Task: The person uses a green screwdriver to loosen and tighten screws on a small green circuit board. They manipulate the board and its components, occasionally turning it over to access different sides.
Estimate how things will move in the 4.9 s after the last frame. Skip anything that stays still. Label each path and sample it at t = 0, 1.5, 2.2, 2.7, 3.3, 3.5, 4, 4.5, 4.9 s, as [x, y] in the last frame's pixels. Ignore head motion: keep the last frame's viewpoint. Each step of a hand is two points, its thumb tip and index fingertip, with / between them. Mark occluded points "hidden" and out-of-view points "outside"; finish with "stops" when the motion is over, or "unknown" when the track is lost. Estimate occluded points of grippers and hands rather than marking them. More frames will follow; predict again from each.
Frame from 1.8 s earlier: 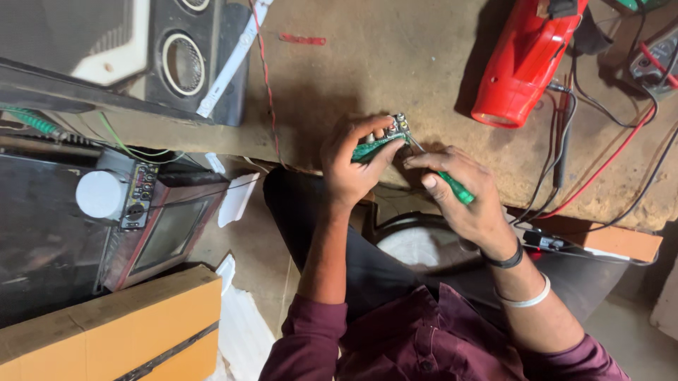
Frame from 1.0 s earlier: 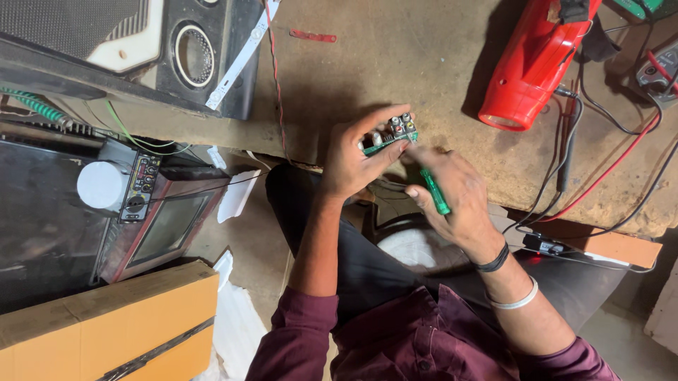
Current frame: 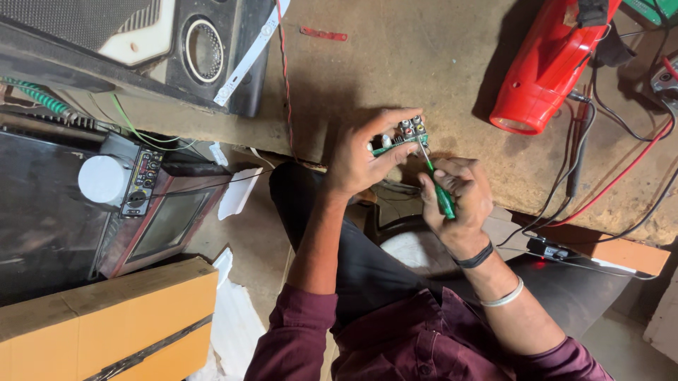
green screwdriver: [436, 180] [435, 185] [457, 172] [454, 169] [435, 179] [435, 179] [438, 176] [457, 165] [443, 172]
right hand: [420, 169]/[443, 178] [417, 175]/[415, 163] [447, 171]/[457, 164] [438, 166]/[449, 160] [420, 174]/[423, 157] [419, 173]/[422, 158] [423, 165]/[427, 151] [445, 156]/[444, 143] [429, 159]/[434, 148]

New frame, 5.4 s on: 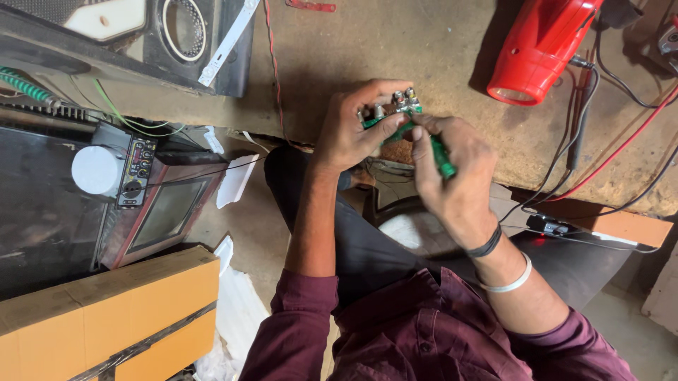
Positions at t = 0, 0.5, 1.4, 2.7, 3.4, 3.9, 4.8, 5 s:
small green circuit board: [393, 114] [392, 113] [386, 104] [397, 116] [397, 118] [429, 109] [427, 103] [429, 108]
green screwdriver: [435, 146] [438, 147] [426, 137] [431, 157] [489, 130] [458, 121] [512, 122] [504, 122]
left hand: [406, 118]/[408, 83] [409, 121]/[407, 84] [408, 114]/[400, 76] [415, 127]/[415, 93] [417, 131]/[410, 100] [425, 133]/[429, 106] [436, 133]/[427, 102] [434, 135]/[425, 108]
right hand: [420, 132]/[424, 131] [427, 141]/[428, 129] [423, 146]/[424, 133] [445, 145]/[415, 158] [484, 133]/[492, 119] [443, 137]/[452, 117] [516, 122]/[520, 116] [508, 120]/[506, 122]

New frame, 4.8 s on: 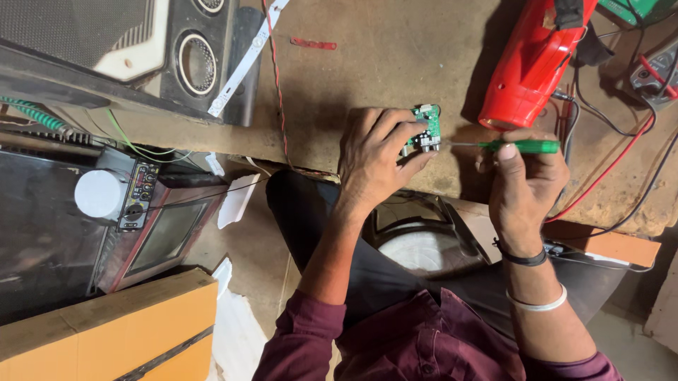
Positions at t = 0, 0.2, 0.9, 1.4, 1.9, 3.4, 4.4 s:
green screwdriver: [502, 146] [495, 145] [490, 148] [474, 149] [443, 171] [476, 150] [446, 146]
left hand: [432, 156]/[422, 127] [430, 158]/[421, 133] [435, 169]/[420, 138] [423, 165]/[421, 141] [434, 162]/[418, 138] [429, 168]/[417, 137] [418, 164]/[413, 142]
right hand: [506, 146]/[509, 140] [499, 143]/[497, 146] [490, 146]/[495, 148] [469, 151]/[474, 152] [431, 177]/[447, 166] [468, 147]/[467, 142] [434, 155]/[441, 155]

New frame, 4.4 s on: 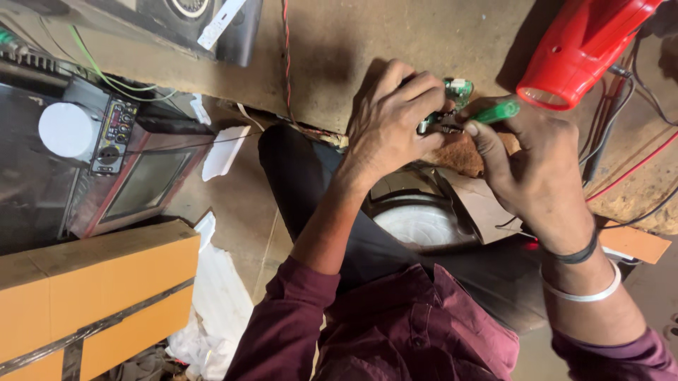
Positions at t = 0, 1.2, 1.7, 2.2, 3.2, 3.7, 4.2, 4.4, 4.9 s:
small green circuit board: [449, 104] [456, 104] [453, 110] [455, 108] [452, 107] [435, 96] [446, 89] [452, 88] [473, 97]
green screwdriver: [484, 115] [483, 146] [539, 122] [508, 136] [513, 136] [506, 133] [505, 136] [507, 143] [491, 163]
left hand: [440, 135]/[440, 108] [435, 134]/[451, 105] [448, 141]/[445, 109] [443, 138]/[446, 108] [458, 144]/[449, 108] [449, 133]/[428, 67] [447, 128]/[430, 35] [454, 139]/[453, 36] [469, 134]/[496, 54]
right hand: [468, 125]/[475, 125] [474, 145]/[476, 133] [506, 124]/[508, 118] [499, 135]/[502, 127] [505, 135]/[503, 125] [500, 134]/[499, 127] [501, 140]/[505, 128] [499, 140]/[504, 133] [487, 160]/[501, 159]

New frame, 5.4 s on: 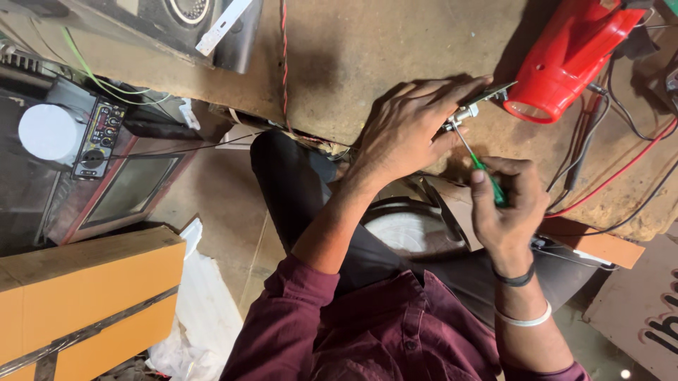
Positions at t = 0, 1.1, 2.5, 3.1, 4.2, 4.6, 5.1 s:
small green circuit board: [474, 105] [480, 102] [473, 108] [460, 121] [463, 81] [465, 84] [448, 97]
green screwdriver: [480, 167] [471, 164] [493, 136] [492, 141] [501, 142] [502, 144] [506, 144]
left hand: [465, 130]/[484, 71] [452, 132]/[485, 72] [472, 142]/[470, 85] [478, 142]/[455, 112] [456, 123]/[466, 45] [463, 127]/[476, 55] [474, 126]/[449, 66]
right hand: [480, 168]/[492, 165] [463, 170]/[459, 143] [493, 134]/[488, 141] [497, 144]/[495, 146] [501, 148]/[504, 144] [504, 148]/[507, 144] [507, 145]/[507, 135]

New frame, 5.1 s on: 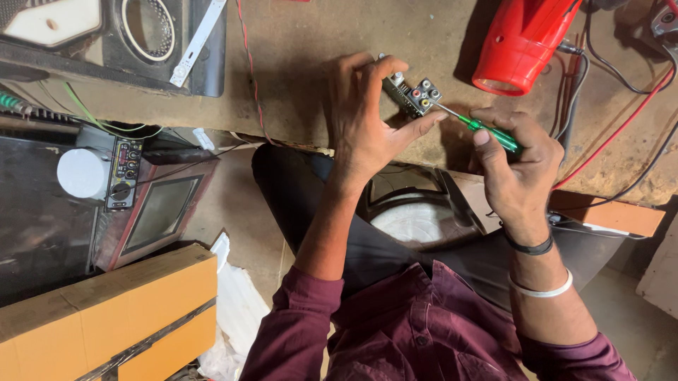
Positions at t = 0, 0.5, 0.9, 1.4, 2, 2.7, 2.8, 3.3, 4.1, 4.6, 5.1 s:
small green circuit board: [408, 91] [406, 99] [405, 100] [405, 101] [403, 100] [404, 101] [407, 99] [403, 97] [403, 112] [409, 118] [405, 104]
green screwdriver: [478, 127] [478, 127] [480, 129] [477, 124] [476, 118] [465, 121] [469, 121] [452, 130] [467, 137] [458, 133] [486, 122]
left hand: [442, 114]/[400, 62] [437, 116]/[400, 88] [436, 115]/[397, 88] [435, 116]/[397, 87] [433, 114]/[393, 86] [430, 115]/[407, 78] [428, 116]/[410, 75] [426, 118]/[411, 78] [436, 136]/[410, 94] [437, 146]/[421, 96] [434, 130]/[410, 84]
right hand: [478, 128]/[479, 117] [482, 129]/[477, 121] [483, 130]/[478, 120] [480, 122]/[480, 116] [472, 114]/[469, 109] [473, 138]/[482, 108] [470, 129]/[479, 112] [449, 148]/[459, 127] [468, 140]/[467, 129] [455, 143]/[456, 122] [480, 131]/[497, 117]

